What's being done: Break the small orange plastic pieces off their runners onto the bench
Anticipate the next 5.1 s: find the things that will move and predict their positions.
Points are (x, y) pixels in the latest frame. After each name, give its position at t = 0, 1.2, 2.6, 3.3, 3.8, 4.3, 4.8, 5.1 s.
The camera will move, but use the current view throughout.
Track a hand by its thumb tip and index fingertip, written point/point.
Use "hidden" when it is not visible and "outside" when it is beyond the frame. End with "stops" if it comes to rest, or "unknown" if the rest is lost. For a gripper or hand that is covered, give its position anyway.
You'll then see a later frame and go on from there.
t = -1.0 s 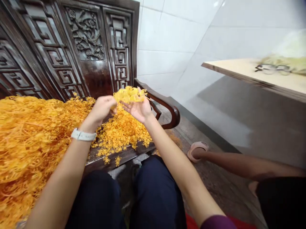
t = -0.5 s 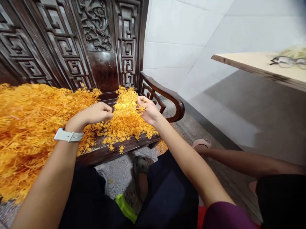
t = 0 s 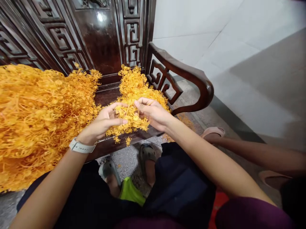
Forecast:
orange plastic runner with small flower pieces: (128, 116) (114, 117) (117, 116) (114, 121) (107, 114) (110, 114) (104, 105) (109, 102)
left hand: (128, 121)/(127, 107) (113, 104)/(110, 104) (105, 100)/(119, 114) (115, 113)/(112, 111) (98, 105)/(95, 102) (109, 113)/(106, 107) (79, 96)/(82, 96) (86, 99)/(82, 96)
right hand: (131, 100)/(139, 107) (124, 130)/(133, 128) (128, 117)/(135, 116) (125, 114)/(131, 114) (115, 116)/(131, 109) (134, 116)/(137, 111) (136, 107)/(134, 107) (134, 106)/(139, 101)

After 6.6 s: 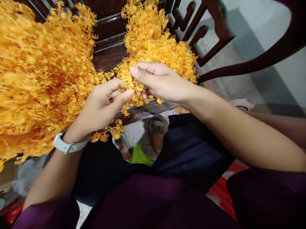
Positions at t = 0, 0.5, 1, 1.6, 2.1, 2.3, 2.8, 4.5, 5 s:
orange plastic runner with small flower pieces: (120, 105) (115, 111) (106, 105) (83, 93) (93, 112) (104, 100) (97, 86) (102, 109) (96, 111)
left hand: (136, 94)/(125, 104) (135, 95)/(113, 106) (128, 73)/(103, 99) (83, 64)/(87, 84) (96, 68)/(102, 85) (104, 82)/(101, 100) (95, 80)/(99, 92) (104, 84)/(97, 96) (98, 83)/(86, 96)
right hand: (123, 61)/(136, 83) (108, 69)/(143, 79) (99, 23)/(130, 51) (148, 22)/(159, 35) (86, 65)/(109, 77) (103, 52)/(124, 65) (159, 18)/outside unknown

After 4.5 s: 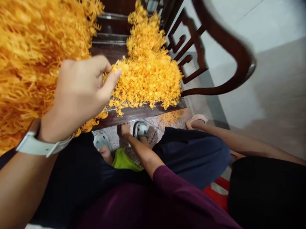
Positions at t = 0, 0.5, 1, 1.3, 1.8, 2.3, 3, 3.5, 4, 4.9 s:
orange plastic runner with small flower pieces: (108, 102) (101, 102) (106, 104) (115, 96) (132, 89) (135, 91) (126, 84) (138, 81) (136, 75) (134, 66)
left hand: (117, 76)/(105, 86) (109, 74)/(93, 84) (122, 65)/(109, 79) (139, 51)/(134, 65) (156, 72)/(145, 77) (153, 63)/(142, 73) outside/(132, 35) outside/(152, 34) unknown

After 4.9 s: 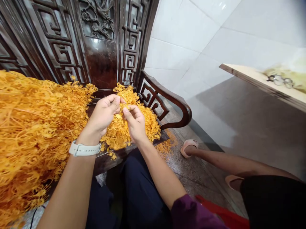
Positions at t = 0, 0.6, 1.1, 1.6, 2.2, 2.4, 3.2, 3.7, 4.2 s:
orange plastic runner with small flower pieces: (116, 127) (121, 131) (95, 117) (113, 125) (103, 120) (106, 119) (112, 124) (115, 120) (117, 120)
left hand: (123, 98)/(124, 105) (122, 103)/(122, 106) (83, 84)/(88, 89) (117, 96)/(119, 104) (97, 84)/(98, 95) (99, 85)/(104, 95) (118, 98)/(116, 99) (116, 97)/(116, 99) (112, 97)/(116, 97)
right hand: (124, 109)/(125, 110) (126, 110)/(130, 109) (130, 107)/(132, 107) (120, 112)/(123, 114) (130, 107)/(131, 110) (129, 108)/(130, 109) (118, 115)/(119, 116) (117, 116)/(120, 120) (120, 120)/(123, 121)

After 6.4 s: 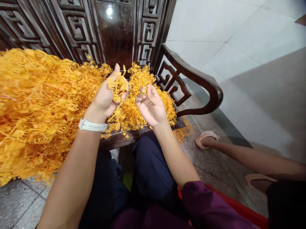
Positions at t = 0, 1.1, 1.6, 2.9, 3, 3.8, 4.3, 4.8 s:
orange plastic runner with small flower pieces: (118, 92) (118, 105) (126, 103) (119, 106) (119, 106) (123, 102) (132, 107) (130, 115)
left hand: (120, 59)/(126, 88) (114, 59)/(125, 84) (136, 91)/(131, 98) (122, 79)/(116, 87) (116, 77)/(111, 85) (122, 84)/(117, 91) (138, 99)/(125, 105) (136, 109)/(135, 112)
right hand: (147, 90)/(148, 89) (138, 95)/(140, 90) (139, 94)/(140, 92) (120, 106)/(128, 115) (123, 108)/(129, 116) (132, 102)/(134, 91) (146, 94)/(145, 98) (139, 104)/(139, 102)

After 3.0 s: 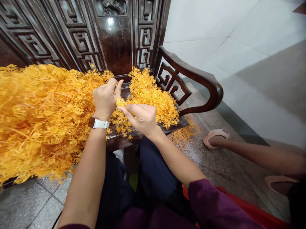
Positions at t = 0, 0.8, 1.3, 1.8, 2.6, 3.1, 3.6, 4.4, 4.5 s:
orange plastic runner with small flower pieces: (120, 108) (123, 105) (131, 109) (130, 116) (130, 114) (132, 113) (118, 108) (133, 122) (133, 123)
left hand: (116, 82)/(112, 89) (121, 88)/(117, 95) (136, 100)/(125, 107) (135, 110)/(134, 113) (131, 111)/(124, 117) (135, 107)/(127, 116) (113, 99)/(99, 108) (137, 119)/(128, 119) (138, 120)/(127, 120)
right hand: (122, 110)/(128, 116) (131, 104)/(133, 94) (143, 96)/(143, 99) (138, 105)/(138, 103) (135, 105)/(135, 104) (141, 106)/(143, 104) (160, 101)/(168, 97) (141, 103)/(141, 109) (142, 104)/(142, 111)

